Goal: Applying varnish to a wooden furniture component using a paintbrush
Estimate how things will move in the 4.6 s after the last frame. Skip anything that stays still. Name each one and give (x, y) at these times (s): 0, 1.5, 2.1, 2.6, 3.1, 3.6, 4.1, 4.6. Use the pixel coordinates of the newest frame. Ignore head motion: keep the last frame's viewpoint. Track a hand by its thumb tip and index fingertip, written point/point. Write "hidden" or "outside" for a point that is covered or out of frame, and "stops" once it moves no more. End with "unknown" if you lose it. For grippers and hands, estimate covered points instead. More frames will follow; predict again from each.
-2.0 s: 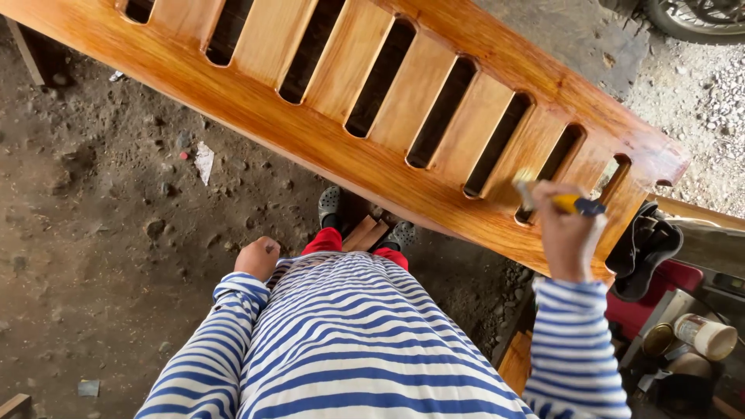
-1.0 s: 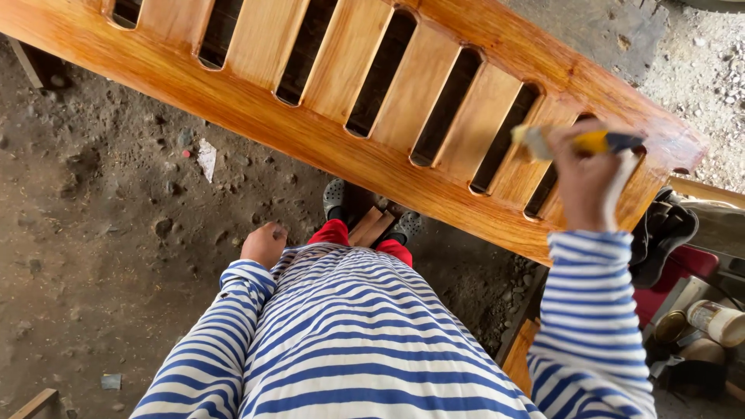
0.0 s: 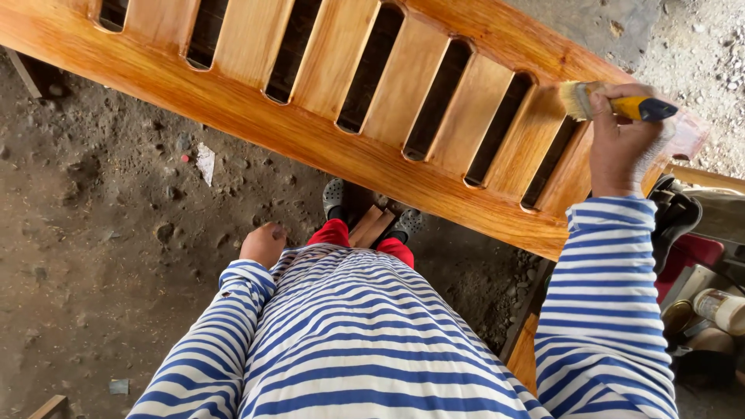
yellow-handled paintbrush: (615, 105) (496, 197) (487, 191) (415, 161) (470, 162) (523, 78) (494, 107) (467, 170)
left hand: (282, 234)/(282, 234) (285, 224)/(282, 224) (282, 220)/(282, 222) (278, 222)/(278, 224) (280, 211)/(282, 217) (270, 222)/(274, 223) (276, 216)/(277, 218) (294, 226)/(293, 224)
right hand: (597, 93)/(607, 94) (474, 182)/(484, 186) (465, 174)/(475, 179) (391, 153)/(402, 155) (440, 158)/(457, 159) (504, 67)/(511, 68) (480, 103)/(478, 111) (450, 170)/(450, 172)

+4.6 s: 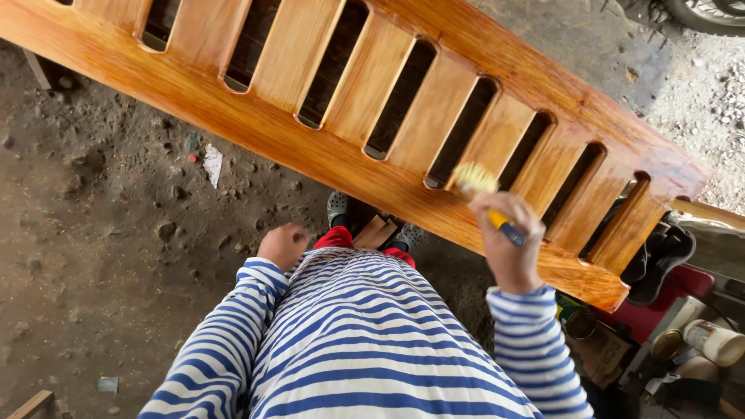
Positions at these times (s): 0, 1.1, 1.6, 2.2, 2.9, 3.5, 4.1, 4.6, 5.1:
yellow-handled paintbrush: (490, 206) (494, 192) (552, 134) (518, 199) (499, 212) (516, 177) (565, 124) (526, 210) (531, 127)
left hand: (308, 240)/(306, 237) (513, 207)/(502, 192) (562, 143)/(562, 139) (519, 215)/(523, 205) (499, 230)/(511, 219) (521, 186)/(506, 180) (570, 135)/(562, 134) (522, 226)/(531, 222) (530, 142)/(541, 135)
right hand: (473, 204)/(474, 207) (558, 249)/(570, 239) (583, 292)/(585, 288) (596, 291)/(593, 285) (604, 288)/(604, 287) (620, 295)/(625, 296) (624, 298)/(629, 298) (623, 302)/(626, 302) (615, 292)/(619, 293)

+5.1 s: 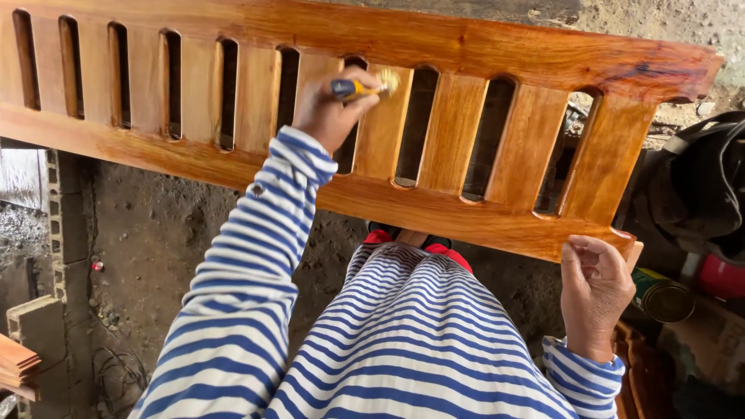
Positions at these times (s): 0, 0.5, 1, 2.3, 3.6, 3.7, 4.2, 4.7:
yellow-handled paintbrush: (364, 86) (330, 108) (338, 173) (391, 79) (393, 121) (398, 106) (391, 95) (315, 101)
left hand: (375, 100)/(378, 90) (344, 116)/(349, 103) (353, 179)/(356, 168) (407, 79)/(400, 82) (407, 122)/(398, 128) (413, 104)/(403, 110) (408, 93)/(396, 90) (330, 106)/(325, 102)
right hand: (570, 242)/(574, 242) (564, 229)/(566, 230) (566, 226)/(579, 216) (632, 253)/(642, 254) (509, 321)/(514, 320) (513, 320)/(517, 319) (522, 291)/(526, 289) (476, 265)/(479, 264)

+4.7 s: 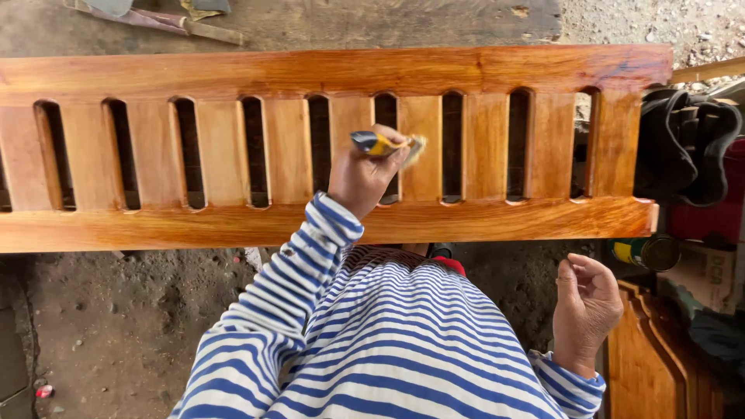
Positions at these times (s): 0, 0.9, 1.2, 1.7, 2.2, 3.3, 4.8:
yellow-handled paintbrush: (389, 145) (414, 107) (424, 151) (384, 212) (328, 139) (349, 215) (357, 117)
left hand: (406, 147)/(400, 144) (421, 111)/(421, 111) (429, 165)/(439, 153) (399, 223)/(400, 215) (340, 150)/(342, 147) (347, 228)/(348, 222) (352, 102)/(361, 107)
right hand: (566, 262)/(570, 260) (494, 314)/(497, 311) (504, 322)/(506, 318) (501, 319)/(502, 316) (448, 335)/(450, 331) (357, 371)/(362, 369) (355, 350)/(361, 347)

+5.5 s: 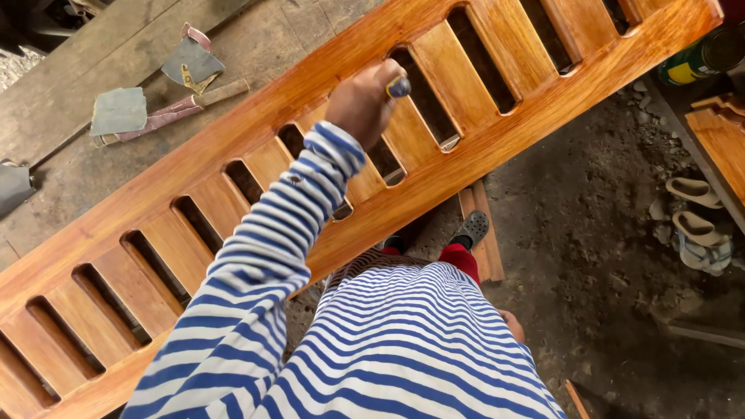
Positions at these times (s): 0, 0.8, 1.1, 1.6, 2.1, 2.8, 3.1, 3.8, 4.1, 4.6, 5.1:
yellow-handled paintbrush: (395, 88) (445, 126) (394, 149) (513, 110) (562, 80) (511, 147) (659, 42) (530, 125) (734, 20) (550, 102) (395, 218)
left hand: (393, 101)/(397, 86) (464, 126)/(459, 121) (412, 147)/(398, 143) (536, 106)/(534, 103) (575, 67)/(568, 66) (515, 139)/(510, 137) (670, 32)/(666, 33) (532, 116)/(529, 116) outside/(744, 7) (556, 94)/(552, 95) (404, 212)/(400, 210)
right hand: (499, 309)/(502, 303) (479, 314)/(482, 308) (479, 315)/(481, 310) (526, 309)/(524, 309) (566, 337)/(564, 336) (591, 245)/(590, 241) (626, 302)/(621, 300) (620, 267)/(616, 264) (631, 285)/(625, 283) (626, 271)/(621, 271) (554, 233)/(551, 232)

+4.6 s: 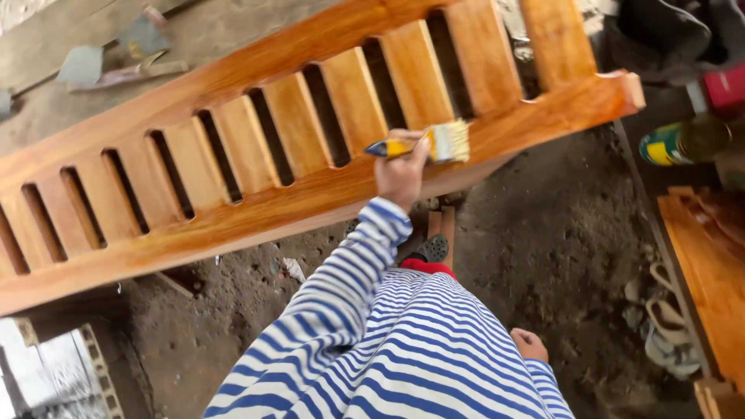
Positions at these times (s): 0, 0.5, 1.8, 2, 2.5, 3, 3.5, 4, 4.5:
yellow-handled paintbrush: (419, 145) (233, 208) (265, 107) (291, 204) (245, 66) (350, 134) (317, 54) (359, 176) (243, 113)
left hand: (425, 140)/(421, 139) (242, 205)/(237, 203) (274, 116)/(265, 106) (291, 207)/(289, 209) (257, 72)/(246, 67) (345, 138)/(362, 130) (323, 48)/(319, 41) (354, 182)/(365, 186) (255, 125)/(250, 116)
right hand: (513, 333)/(513, 332) (457, 274)/(458, 273) (402, 327)/(407, 326) (397, 328)/(402, 329) (403, 321)/(408, 320) (415, 332)/(417, 330) (429, 329)/(432, 328) (430, 337)/(432, 335) (414, 319)/(423, 316)

